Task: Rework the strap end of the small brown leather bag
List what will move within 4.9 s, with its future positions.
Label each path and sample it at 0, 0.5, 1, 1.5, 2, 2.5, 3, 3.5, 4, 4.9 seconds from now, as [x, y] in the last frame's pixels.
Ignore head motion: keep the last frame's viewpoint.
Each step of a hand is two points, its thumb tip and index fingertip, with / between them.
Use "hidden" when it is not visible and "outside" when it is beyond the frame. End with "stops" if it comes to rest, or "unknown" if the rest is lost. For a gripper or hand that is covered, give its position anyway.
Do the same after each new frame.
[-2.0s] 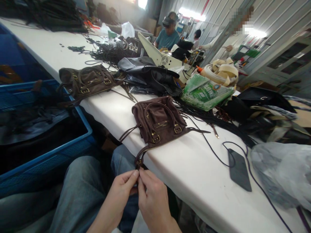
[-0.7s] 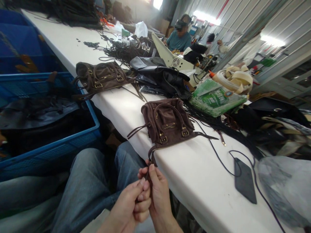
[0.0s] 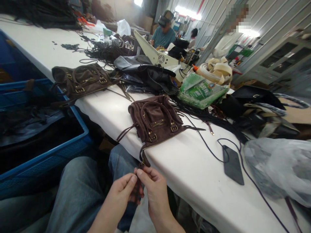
thin brown leather strip: [138, 180] [139, 175] [145, 171] [142, 174] [140, 173] [140, 171] [138, 171] [133, 170] [132, 169] [129, 185]
left hand: [141, 175]/[142, 187] [139, 176]/[143, 170] [137, 169]/[142, 171] [138, 172]/[142, 168] [138, 172]/[144, 168] [137, 176]/[142, 165] [137, 169]/[143, 171] [129, 172]/[135, 168] [130, 171]/[135, 171] [127, 196]/[127, 202]
right hand: [137, 170]/[136, 173] [139, 176]/[141, 178] [145, 174]/[141, 169] [148, 170]/[142, 163] [147, 172]/[140, 168] [144, 174]/[135, 169] [142, 172]/[141, 175] [137, 169]/[134, 173] [136, 169]/[132, 171] [130, 172]/[128, 172]

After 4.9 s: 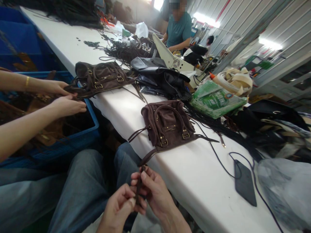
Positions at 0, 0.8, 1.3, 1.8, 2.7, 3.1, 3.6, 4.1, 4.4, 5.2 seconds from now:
thin brown leather strip: [139, 186] [141, 184] [141, 183] [144, 189] [148, 200] [148, 203] [148, 193] [145, 190] [145, 185] [135, 186]
left hand: [136, 197]/[135, 203] [143, 189]/[142, 203] [142, 190]/[140, 203] [144, 190]/[143, 207] [141, 183]/[140, 195] [153, 163]/[154, 172] [155, 159]/[154, 169] [156, 157]/[154, 166] [157, 156]/[157, 164] [134, 171]/[143, 183]
right hand: [141, 174]/[138, 173] [142, 168]/[141, 170] [148, 161]/[142, 169] [146, 167]/[145, 178] [143, 175]/[145, 185] [145, 172]/[144, 185] [150, 172]/[144, 189] [151, 172]/[142, 179] [151, 173]/[146, 189] [145, 169]/[140, 175]

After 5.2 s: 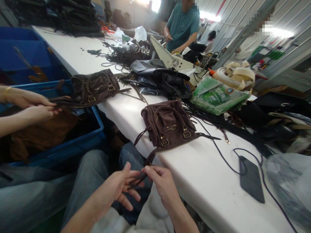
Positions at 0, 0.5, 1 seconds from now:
thin brown leather strip: [137, 181] [143, 184] [143, 184]
left hand: [135, 166]/[145, 178] [144, 181]/[143, 194] [147, 189]/[143, 205]
right hand: [146, 165]/[142, 171] [143, 169]/[141, 164] [144, 166]/[142, 167]

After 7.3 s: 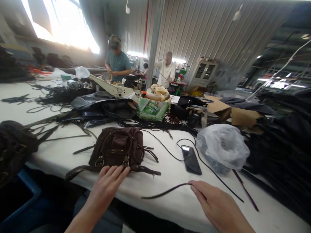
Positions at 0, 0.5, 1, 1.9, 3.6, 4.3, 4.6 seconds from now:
small brown leather bag: [118, 148] [111, 143] [112, 142] [110, 142] [114, 143] [111, 144] [112, 143]
thin brown leather strip: [182, 186] [187, 190] [172, 188] [179, 193] [147, 170] [169, 184] [168, 183]
left hand: [115, 175]/[129, 166] [131, 170]/[135, 164] [139, 170]/[142, 172] [139, 169]/[141, 176] [134, 169]/[136, 170] [132, 170]/[137, 168] [134, 167]/[138, 169]
right hand: [196, 187]/[189, 184] [160, 186]/[157, 190] [143, 168]/[144, 174] [151, 177]/[147, 172] [140, 173]/[142, 170] [143, 166]/[141, 168] [142, 164]/[140, 167]

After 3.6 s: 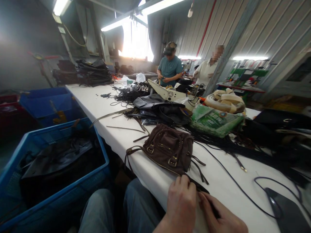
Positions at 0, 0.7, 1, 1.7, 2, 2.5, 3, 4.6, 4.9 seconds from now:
thin brown leather strip: [207, 197] outside outside outside outside [206, 222] outside outside [184, 229]
left hand: [190, 187]/[192, 191] [188, 188]/[192, 188] [189, 185]/[193, 189] [193, 185]/[196, 181] [196, 184]/[198, 187] [191, 215]/[192, 225] outside outside outside
right hand: [198, 197]/[197, 193] [204, 191]/[199, 192] [203, 188]/[198, 190] [207, 188]/[201, 187] [205, 187]/[199, 185] [213, 231]/outside [191, 213]/[188, 230] outside outside

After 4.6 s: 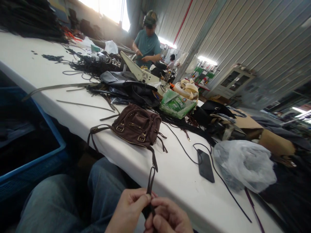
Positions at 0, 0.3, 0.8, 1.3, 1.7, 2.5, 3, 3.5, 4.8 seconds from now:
thin brown leather strip: [150, 190] [146, 183] [147, 178] [147, 176] [146, 183] [146, 185] [147, 184] [149, 186] [148, 183]
left hand: [155, 195]/[159, 206] [149, 186]/[151, 205] [138, 197]/[149, 188] [137, 199]/[146, 182] [140, 186]/[146, 177] [147, 182]/[147, 189] [146, 183]/[149, 187] [149, 187]/[151, 191] [149, 185]/[146, 194]
right hand: [152, 215]/[150, 215] [152, 195]/[146, 192] [150, 189]/[139, 177] [150, 182]/[151, 193] [148, 180]/[146, 191] [152, 189]/[146, 185] [152, 190]/[147, 188] [150, 191]/[148, 190] [148, 189]/[144, 195]

